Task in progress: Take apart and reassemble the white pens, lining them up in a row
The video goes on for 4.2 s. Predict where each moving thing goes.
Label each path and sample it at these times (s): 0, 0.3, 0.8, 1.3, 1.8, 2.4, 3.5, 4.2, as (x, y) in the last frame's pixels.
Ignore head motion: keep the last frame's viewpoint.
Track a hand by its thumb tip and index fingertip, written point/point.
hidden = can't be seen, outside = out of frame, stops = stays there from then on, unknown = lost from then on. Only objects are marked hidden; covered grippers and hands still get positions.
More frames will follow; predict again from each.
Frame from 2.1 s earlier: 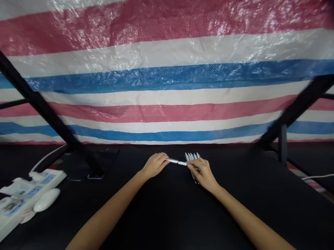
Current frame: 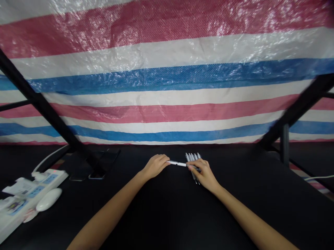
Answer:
white pen with gray grip: (180, 164) (180, 164) (179, 164) (175, 160) (170, 157) (172, 159) (179, 164) (181, 164)
left hand: (170, 162)/(170, 163) (171, 159)/(172, 156) (170, 156)/(167, 165) (162, 149)/(158, 160) (159, 147)/(158, 155) (160, 148)/(159, 157) (168, 153)/(163, 163) (170, 155)/(167, 166)

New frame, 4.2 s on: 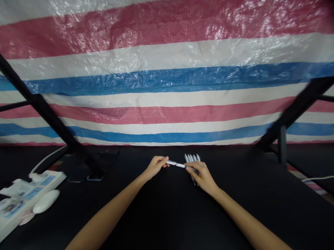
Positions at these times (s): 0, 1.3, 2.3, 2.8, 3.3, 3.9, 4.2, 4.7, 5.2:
white pen with gray grip: (180, 165) (181, 163) (176, 163) (176, 162) (176, 163) (176, 163) (175, 164) (174, 165) (156, 163)
left hand: (169, 156)/(166, 167) (171, 160)/(170, 161) (165, 152)/(164, 156) (163, 151)/(163, 156) (165, 152)/(165, 156) (165, 154)/(165, 156) (166, 154)/(166, 157) (166, 154)/(166, 156) (160, 150)/(161, 146)
right hand: (186, 167)/(183, 165) (187, 166)/(186, 167) (182, 172)/(185, 166) (184, 169)/(184, 170) (184, 168)/(185, 172) (184, 169)/(184, 172) (182, 172)/(186, 177) (180, 175)/(183, 178) (200, 156)/(200, 166)

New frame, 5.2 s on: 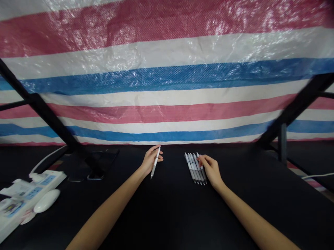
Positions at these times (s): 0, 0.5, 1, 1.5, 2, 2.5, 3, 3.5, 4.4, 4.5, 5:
white pen with gray grip: (156, 162) (154, 163) (155, 161) (155, 163) (155, 162) (155, 163) (155, 162) (155, 163) (155, 162) (155, 162) (153, 176)
left hand: (159, 149)/(160, 145) (159, 148)/(158, 148) (157, 148)/(157, 146) (158, 148)/(157, 147) (156, 148)/(157, 146) (157, 149)/(157, 147) (157, 148)/(157, 147) (158, 148)/(157, 147) (161, 153)/(159, 145) (161, 156)/(161, 147) (160, 157)/(163, 150)
right hand: (200, 155)/(200, 165) (202, 152)/(200, 162) (202, 153)/(200, 161) (202, 153)/(200, 162) (203, 153)/(200, 162) (202, 153)/(200, 162) (202, 152)/(199, 161) (202, 152)/(199, 160) (190, 162)/(191, 166) (187, 165)/(190, 167) (186, 169)/(188, 169)

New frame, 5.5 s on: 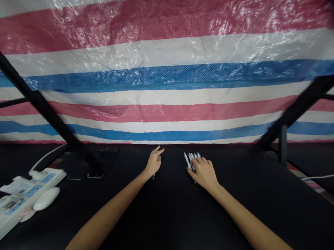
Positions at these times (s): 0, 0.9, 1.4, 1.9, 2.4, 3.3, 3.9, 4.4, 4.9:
white pen with gray grip: (153, 176) (155, 166) stops
white pen with gray grip: (188, 165) (188, 161) (182, 163) stops
left hand: (160, 157)/(165, 149) (165, 155)/(167, 150) (171, 160)/(172, 155) (170, 157)/(171, 156) (172, 161)/(171, 155) (172, 162)/(170, 156) (172, 161)/(171, 159) (172, 163)/(171, 161) (172, 164)/(171, 160)
right hand: (189, 167)/(192, 167) (189, 163)/(191, 167) (187, 164)/(186, 163) (188, 164)/(186, 161) stops

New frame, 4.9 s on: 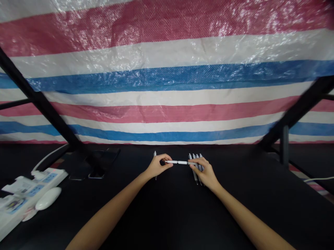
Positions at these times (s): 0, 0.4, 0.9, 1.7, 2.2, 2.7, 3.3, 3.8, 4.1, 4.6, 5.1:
left hand: (173, 165)/(172, 161) (173, 164)/(173, 156) (172, 161)/(171, 162) (167, 154)/(164, 165) (164, 152)/(159, 164) (163, 152)/(157, 163) (165, 153)/(160, 164) (167, 154)/(163, 165) (166, 154)/(162, 164) (167, 155)/(164, 166) (170, 157)/(168, 166)
right hand: (190, 163)/(188, 161) (190, 164)/(187, 161) (191, 163)/(188, 160) (193, 162)/(188, 160) (196, 160)/(192, 160) (197, 159)/(193, 160) (196, 161)/(191, 161) (194, 162)/(189, 162) (195, 161)/(191, 161) (194, 161)/(189, 160) (190, 164)/(189, 161)

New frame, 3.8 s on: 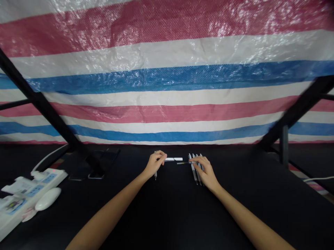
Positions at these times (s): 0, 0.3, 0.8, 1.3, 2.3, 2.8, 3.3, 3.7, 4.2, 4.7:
left hand: (166, 154)/(163, 165) (165, 154)/(162, 165) (167, 155)/(164, 166) (169, 157)/(167, 166) (170, 159)/(170, 160) (165, 153)/(166, 156) stops
right hand: (193, 162)/(189, 162) (195, 161)/(190, 161) (193, 161)/(189, 160) (190, 164)/(188, 161) (191, 162)/(187, 161) (189, 164)/(189, 162) (188, 163)/(188, 166) (189, 163)/(188, 170) (189, 163)/(187, 167) (189, 163)/(188, 172)

